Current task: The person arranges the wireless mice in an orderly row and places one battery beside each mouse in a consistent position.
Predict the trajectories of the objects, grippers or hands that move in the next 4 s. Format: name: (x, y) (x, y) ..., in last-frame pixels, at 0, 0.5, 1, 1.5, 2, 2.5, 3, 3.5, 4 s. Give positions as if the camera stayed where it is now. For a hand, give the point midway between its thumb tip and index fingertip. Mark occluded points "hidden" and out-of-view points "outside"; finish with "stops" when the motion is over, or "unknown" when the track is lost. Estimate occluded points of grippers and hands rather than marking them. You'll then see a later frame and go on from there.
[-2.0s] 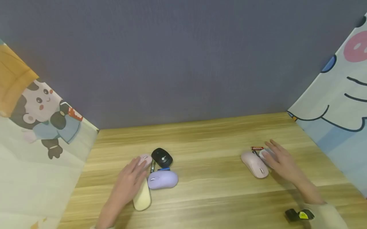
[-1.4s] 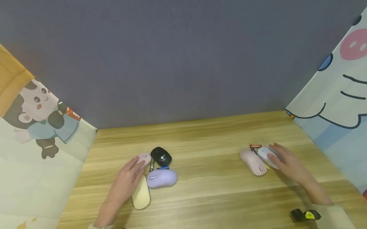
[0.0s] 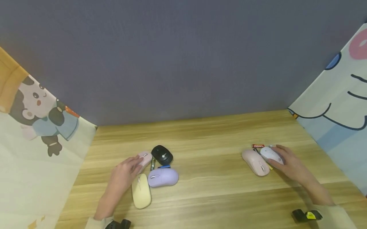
white wireless mouse: (272, 156) (273, 158) (276, 160) (276, 160) (275, 157) (271, 148) (263, 138) (256, 130) (249, 126)
right hand: (273, 155) (276, 159) (278, 162) (278, 161) (277, 158) (273, 150) (265, 139) (258, 130) (251, 125)

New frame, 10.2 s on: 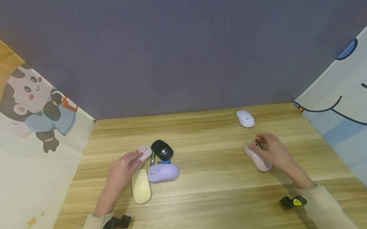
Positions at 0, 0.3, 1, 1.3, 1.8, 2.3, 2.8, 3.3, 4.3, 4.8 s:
pale pink wireless mouse: (258, 158) (258, 158) (257, 157) (257, 157) (256, 156) (256, 156) (253, 151) (240, 141) (219, 129) (212, 125)
right hand: (256, 141) (257, 144) (255, 149) (254, 150) (253, 151) (254, 150) (252, 146) (238, 136) (215, 126) (209, 123)

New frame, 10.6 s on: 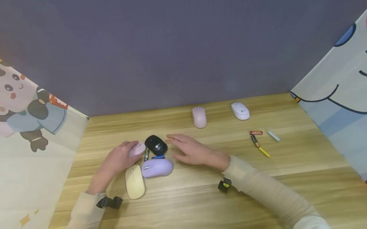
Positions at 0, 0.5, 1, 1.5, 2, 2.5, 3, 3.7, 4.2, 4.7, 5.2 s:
pink wireless mouse: (135, 151) (135, 151) (131, 149) (138, 137) (149, 125) (160, 121) (165, 120) stops
left hand: (140, 149) (140, 149) (135, 145) (140, 132) (152, 119) (163, 116) (167, 116) stops
right hand: (170, 149) (162, 162) (159, 169) stops

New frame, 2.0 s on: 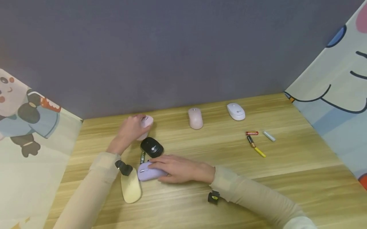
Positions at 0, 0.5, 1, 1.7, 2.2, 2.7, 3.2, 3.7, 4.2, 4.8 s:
pink wireless mouse: (144, 127) (155, 123) (161, 122) stops
left hand: (148, 121) (159, 118) (163, 118) (165, 118) (165, 119) (165, 119) (163, 117) (160, 128) (150, 145) (144, 168)

